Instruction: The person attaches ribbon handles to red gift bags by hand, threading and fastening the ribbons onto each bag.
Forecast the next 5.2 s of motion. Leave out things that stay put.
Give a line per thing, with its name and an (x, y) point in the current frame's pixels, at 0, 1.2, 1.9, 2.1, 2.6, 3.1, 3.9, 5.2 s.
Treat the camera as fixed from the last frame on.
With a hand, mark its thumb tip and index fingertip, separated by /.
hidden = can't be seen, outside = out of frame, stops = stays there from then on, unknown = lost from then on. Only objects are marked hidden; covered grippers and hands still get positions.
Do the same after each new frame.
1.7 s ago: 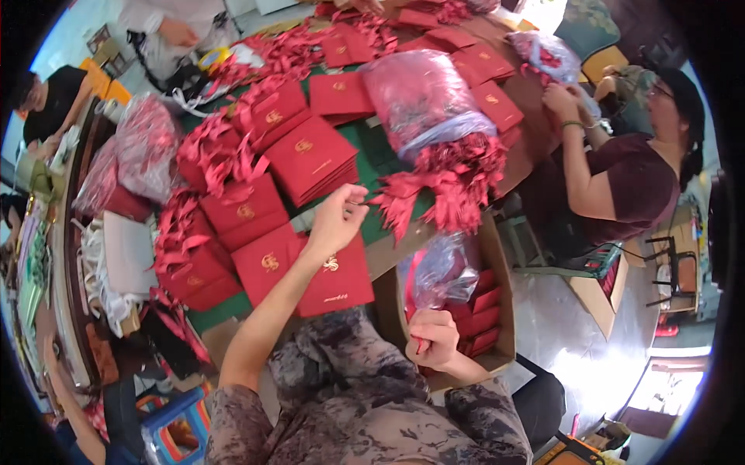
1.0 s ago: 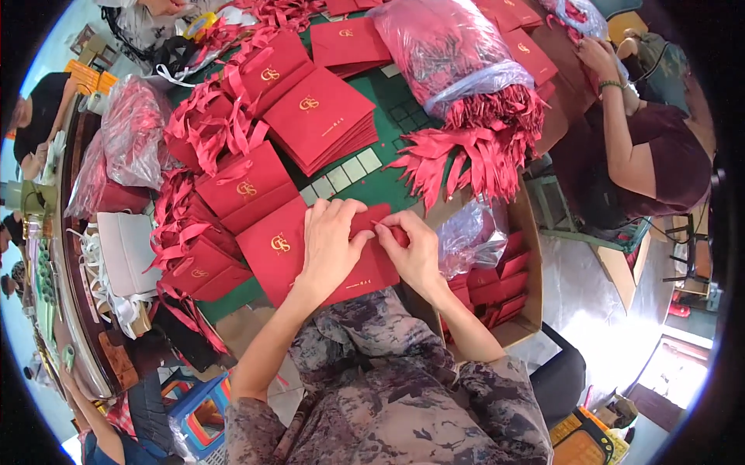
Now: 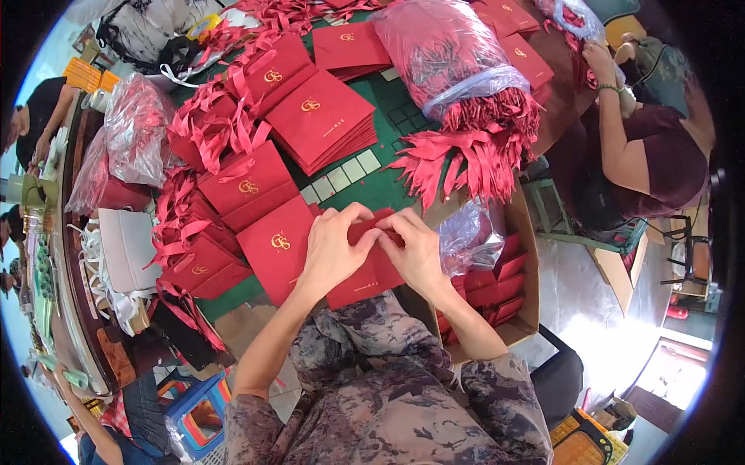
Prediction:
red gift bag with gold logo: (363, 258) (374, 284) (366, 250) (358, 241) (353, 232) (353, 232) (357, 246) (376, 258)
red ribbon handle: (392, 238) (392, 276) (383, 220) (397, 219) (384, 208) (374, 209) (375, 230) (390, 206)
left hand: (369, 231)/(364, 219) (386, 268)/(388, 261) (370, 216)/(364, 208) (361, 201)/(353, 193) (418, 252)/(417, 222) (375, 249)/(377, 246) (332, 236)/(324, 216) (356, 247)/(353, 233)
right hand: (381, 236)/(385, 227) (394, 251)/(391, 245) (405, 241)/(408, 222) (428, 249)/(436, 243) (416, 245)/(420, 233) (383, 250)/(381, 237) (353, 232)/(352, 223) (372, 235)/(371, 223)

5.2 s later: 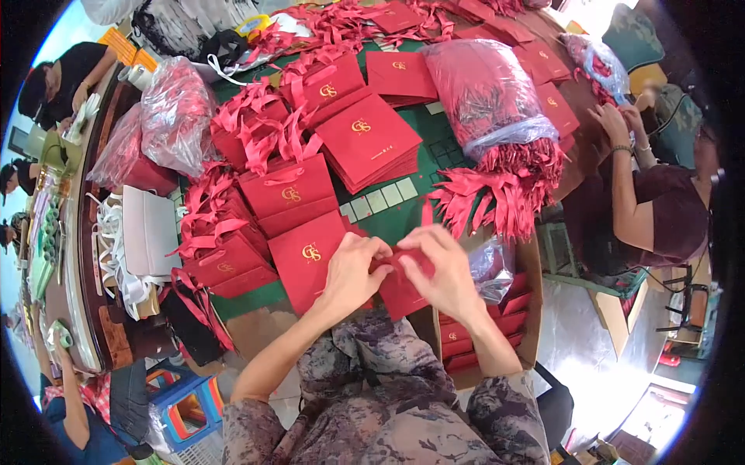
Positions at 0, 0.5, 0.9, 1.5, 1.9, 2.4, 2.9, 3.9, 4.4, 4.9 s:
red gift bag with gold logo: (405, 279) (411, 286) (418, 285) (417, 284) (419, 286) (425, 276) (413, 293) (356, 254) (374, 263) (379, 270)
red ribbon handle: (424, 232) (419, 283) (434, 245) (430, 246) (429, 250) (441, 226) (430, 222) (396, 207) stops
red ribbon handle: hidden hidden hidden hidden hidden hidden hidden (452, 233) (435, 238) (422, 257)
left hand: (387, 266)/(385, 253) (396, 266)/(404, 263) (404, 260)/(399, 249) (404, 223)/(400, 217) (411, 223)/(408, 219) (417, 255)/(398, 216) (397, 301)/(383, 254) (385, 247)/(392, 222) (383, 232)/(375, 218) (378, 248)/(384, 231)
right hand: (406, 258)/(408, 246) (407, 257)/(407, 254) (424, 207)/(423, 208) (428, 209)/(434, 205) (424, 211)/(420, 204) (442, 201)/(435, 198) (442, 186)/(438, 181) (447, 238)/(447, 232) (406, 266)/(402, 254) (403, 249)/(407, 243)

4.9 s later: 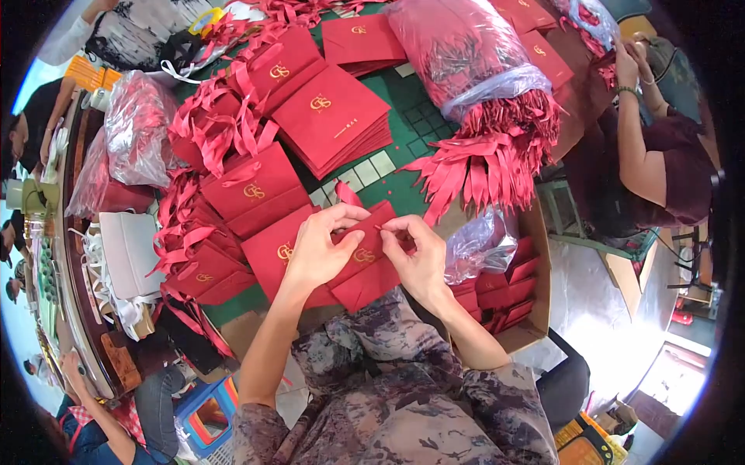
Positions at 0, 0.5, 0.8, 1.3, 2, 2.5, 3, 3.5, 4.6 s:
red gift bag with gold logo: (363, 258) (369, 259) (372, 262) (385, 271) (388, 274) (380, 266) (387, 255) (384, 253) (384, 245)
red ribbon handle: (407, 239) (403, 240) (395, 237) (404, 226) (416, 248) (406, 219) (422, 221) (408, 230) (379, 237)
left hand: (358, 235)/(363, 215) (361, 237)/(367, 220) (364, 235)/(369, 221) (386, 241)/(382, 228) (395, 253)/(395, 248) (384, 237)/(377, 225) (376, 227)/(363, 205) (358, 247)/(345, 226) (336, 245)/(342, 234)
right hand: (386, 233)/(389, 226) (388, 233)/(391, 227) (385, 233)/(386, 223) (400, 218)/(396, 211) (400, 236)/(398, 230) (421, 181)/(420, 174) (455, 170)/(468, 171) (433, 219)/(427, 209) (360, 252)/(362, 243)

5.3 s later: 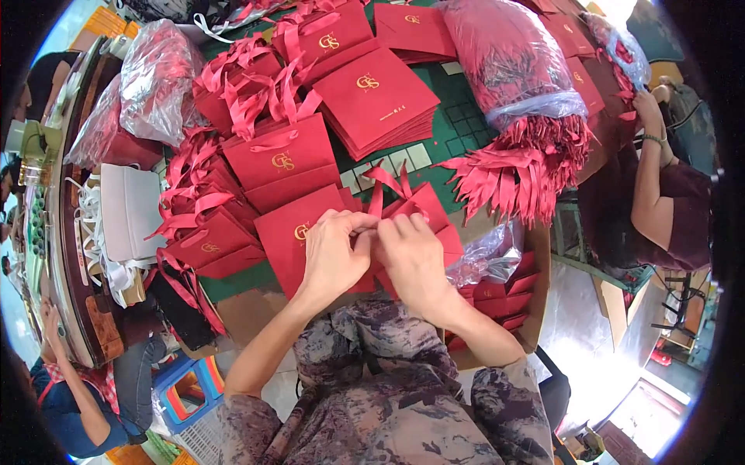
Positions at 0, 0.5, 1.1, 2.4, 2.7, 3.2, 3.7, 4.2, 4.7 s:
red gift bag with gold logo: (413, 238) (418, 238) (419, 261) (421, 264) (421, 263) (420, 262) (434, 260) (346, 201) (288, 172)
red ribbon handle: (383, 180) (383, 180) (383, 180) (383, 180) (383, 180) (383, 180) (455, 197) (296, 126) hidden
red ribbon handle: (413, 212) (413, 221) (423, 266) (426, 250) (422, 248) (418, 248) (461, 196) (321, 151) (263, 133)
left hand: (364, 233)/(373, 220) (378, 237)/(383, 221) (400, 248)/(414, 241) (413, 202)/(409, 193) (421, 205)/(419, 198) (427, 210)/(426, 200) (418, 273)/(398, 227) (332, 221)/(305, 180) (302, 228)/(256, 202)
right hand: (386, 242)/(387, 233) (392, 237)/(400, 227) (414, 230)/(413, 228) (450, 196)/(463, 200) (440, 204)/(442, 201) (438, 201)/(435, 198) (466, 150)/(462, 152) (417, 164)/(408, 146) (346, 150)/(348, 142)

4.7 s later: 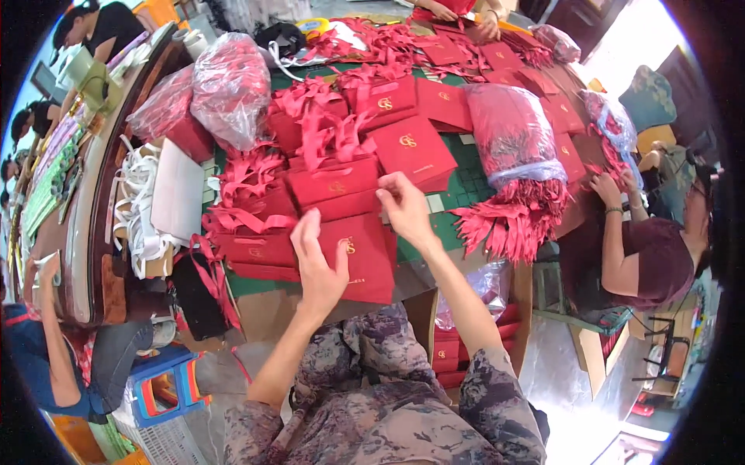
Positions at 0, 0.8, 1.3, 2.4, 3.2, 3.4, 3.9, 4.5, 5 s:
red gift bag with gold logo: (355, 258) (355, 258) (355, 258) (355, 258) (362, 266) (360, 270) (365, 284) (371, 281) (372, 282)
red ribbon handle: hidden hidden hidden (494, 231) (400, 265) (390, 260) (395, 273) (391, 281) (389, 276)
left hand: (340, 241)/(312, 211) (360, 282)/(353, 261) (368, 251)/(356, 227) (446, 251)/(450, 235) (355, 257)/(346, 234) (362, 256)/(354, 230) (363, 273)/(357, 254) (361, 272)/(365, 255) (364, 271)/(367, 256)
right hand: (379, 190)/(381, 184) (447, 214)/(449, 208) (456, 242)/(459, 237) (490, 234)/(493, 228) (397, 268)/(398, 258) (382, 256)/(384, 247) (380, 265)/(383, 257) stops

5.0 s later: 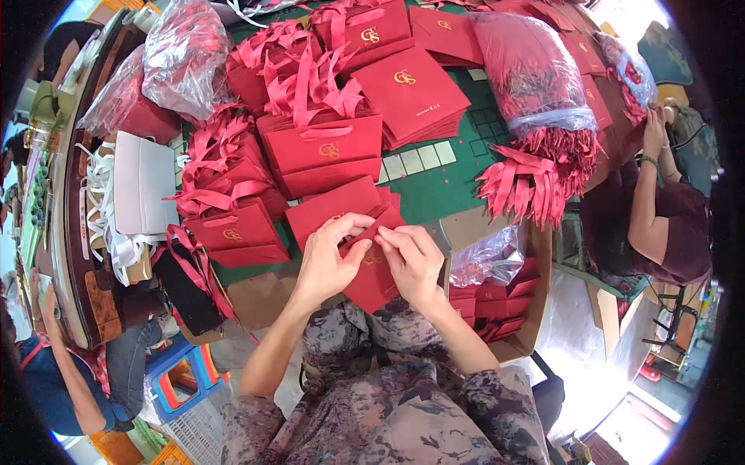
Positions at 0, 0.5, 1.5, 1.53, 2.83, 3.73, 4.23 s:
red gift bag with gold logo: (374, 260) (375, 263) (384, 290) (377, 295) (382, 277) (361, 268) (362, 269)
red ribbon handle: (395, 249) (399, 247) (401, 285) (400, 286) (379, 231) (368, 210) (364, 225)
left hand: (365, 242)/(367, 225) (379, 238)/(369, 222) (392, 274)/(392, 268) (389, 279)/(388, 271) (407, 273)/(404, 250) (343, 260)/(332, 236) (332, 255)/(329, 247)
right hand: (382, 239)/(385, 229) (393, 244)/(389, 228) (402, 257)/(399, 250) (400, 255)/(398, 248) (417, 272)/(421, 259) (365, 260)/(355, 244) (361, 266)/(360, 256)

